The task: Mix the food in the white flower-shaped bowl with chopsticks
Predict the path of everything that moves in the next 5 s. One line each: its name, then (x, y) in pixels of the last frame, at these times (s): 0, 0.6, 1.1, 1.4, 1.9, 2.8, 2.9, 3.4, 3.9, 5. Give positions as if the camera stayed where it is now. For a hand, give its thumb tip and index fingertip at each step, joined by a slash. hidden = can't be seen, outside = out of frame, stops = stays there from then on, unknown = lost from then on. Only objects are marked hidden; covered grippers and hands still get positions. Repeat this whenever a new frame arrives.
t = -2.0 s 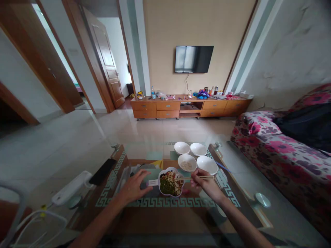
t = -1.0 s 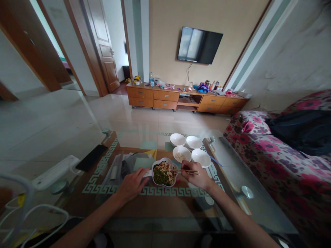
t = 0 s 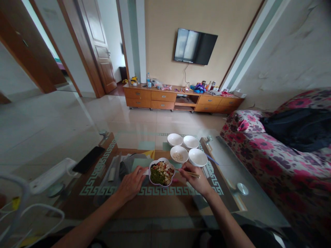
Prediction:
pair of wooden chopsticks: (185, 172) (181, 178) (186, 173) (192, 166) (183, 176) (191, 166) (191, 166) (182, 175) (183, 174) (183, 172)
right hand: (178, 169)/(183, 176) (175, 177)/(176, 182) (181, 169)/(182, 175) (187, 161)/(188, 166) (177, 174)/(178, 179) (187, 163)/(187, 167) (186, 164)/(186, 167) (176, 173)/(177, 178) (177, 170)/(178, 175) (179, 168)/(180, 175)

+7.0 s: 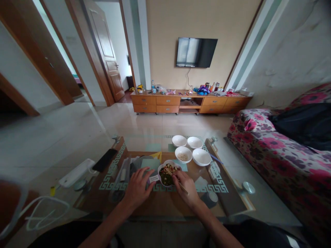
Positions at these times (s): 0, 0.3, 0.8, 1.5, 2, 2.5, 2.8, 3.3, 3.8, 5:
pair of wooden chopsticks: (179, 182) (183, 179) (186, 175) (194, 178) (190, 176) (183, 175) (178, 178) (215, 169) (214, 179) (213, 179)
blue tweezers: (217, 158) (217, 158) (217, 158) (217, 158) (217, 158) (217, 158) (217, 158) (218, 159) (219, 160) (132, 164)
left hand: (152, 181)/(154, 172) (155, 180)/(156, 175) (152, 172)/(154, 167) (140, 191)/(139, 195) (143, 186)/(145, 184) (163, 173)/(164, 170) (160, 182)/(163, 177) (152, 183)/(156, 179) (213, 163)/(214, 161) (131, 165)/(134, 165)
right hand: (174, 176)/(173, 181) (178, 171)/(176, 173) (181, 169)/(180, 174) (189, 171)/(191, 179) (186, 172)/(186, 175) (181, 169)/(181, 171) (176, 175)/(176, 178) (212, 171)/(205, 164) (202, 178)/(199, 177) (175, 205)/(173, 204)

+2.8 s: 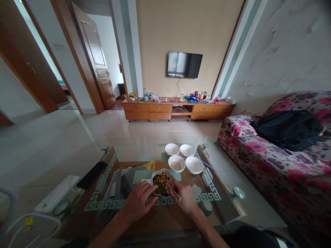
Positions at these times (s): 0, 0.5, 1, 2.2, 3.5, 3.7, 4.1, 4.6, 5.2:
pair of wooden chopsticks: (172, 189) (207, 176) (208, 186) stops
blue tweezers: (208, 166) (210, 166) (211, 166) (124, 177) (158, 174) stops
left hand: (154, 195)/(157, 188) (146, 196)/(150, 191) (206, 170)/(207, 167) (122, 177)/(126, 177) (158, 175)/(158, 175) (157, 176)/(156, 177) (158, 176)/(158, 177) (156, 176)/(158, 175) (153, 175)/(158, 174)
right hand: (170, 185)/(171, 188) (205, 179)/(198, 171) (196, 186)/(193, 185) (170, 218)/(168, 217) (162, 220)/(161, 216) (161, 221)/(162, 218) (176, 179)/(176, 183) (174, 178)/(173, 179) (174, 177)/(173, 181)

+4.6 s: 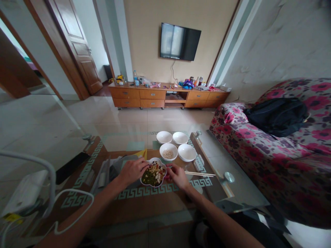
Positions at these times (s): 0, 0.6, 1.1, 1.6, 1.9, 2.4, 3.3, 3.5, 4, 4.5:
blue tweezers: (149, 164) (150, 165) (151, 163) (154, 157) (159, 150) (142, 170) (148, 177) (148, 177) (148, 175) (151, 173)
left hand: (146, 165)/(148, 165) (143, 165)/(148, 164) (144, 165)/(149, 165) (151, 156)/(153, 157) (155, 152)/(156, 152) (143, 170)/(144, 170) (148, 177)/(149, 180) (149, 177)/(148, 180) (149, 175)/(150, 178) (148, 173)/(149, 174)

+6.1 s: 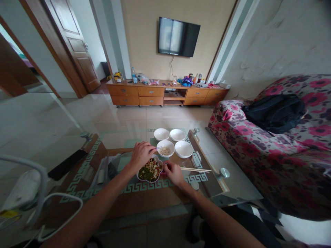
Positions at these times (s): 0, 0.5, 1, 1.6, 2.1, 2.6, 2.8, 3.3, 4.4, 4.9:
blue tweezers: (157, 149) (131, 170) (148, 171) (163, 164) (161, 164) (159, 164) (159, 163) (158, 164) (157, 164) (173, 146)
left hand: (155, 149)/(155, 150) (130, 171)/(132, 172) (142, 179)/(141, 175) (132, 184)/(121, 164) (133, 184)/(125, 167) (133, 184)/(125, 168) stops
right hand: (162, 164)/(161, 166) (165, 170)/(157, 167) (154, 176)/(146, 170) (164, 164)/(163, 165) (161, 165)/(159, 165) (160, 166)/(158, 166) (161, 163)/(159, 164) (158, 166)/(157, 166) (157, 166)/(157, 166) (174, 146)/(173, 146)

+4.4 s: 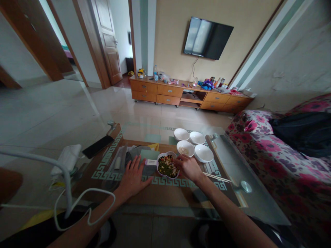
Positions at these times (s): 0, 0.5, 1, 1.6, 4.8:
pair of wooden chopsticks: (214, 176) (214, 176) (214, 176) (214, 176) (188, 160)
blue tweezers: (175, 162) (194, 147) (219, 156) hidden (234, 170)
left hand: (151, 176)/(145, 160) (151, 176)/(145, 160) (150, 176)/(145, 160) (149, 175)/(144, 160) (152, 213)/(160, 212)
right hand: (176, 163)/(174, 164) (195, 147)/(193, 147) (224, 157)/(222, 157) (215, 170)/(214, 169) (182, 160)/(186, 163)

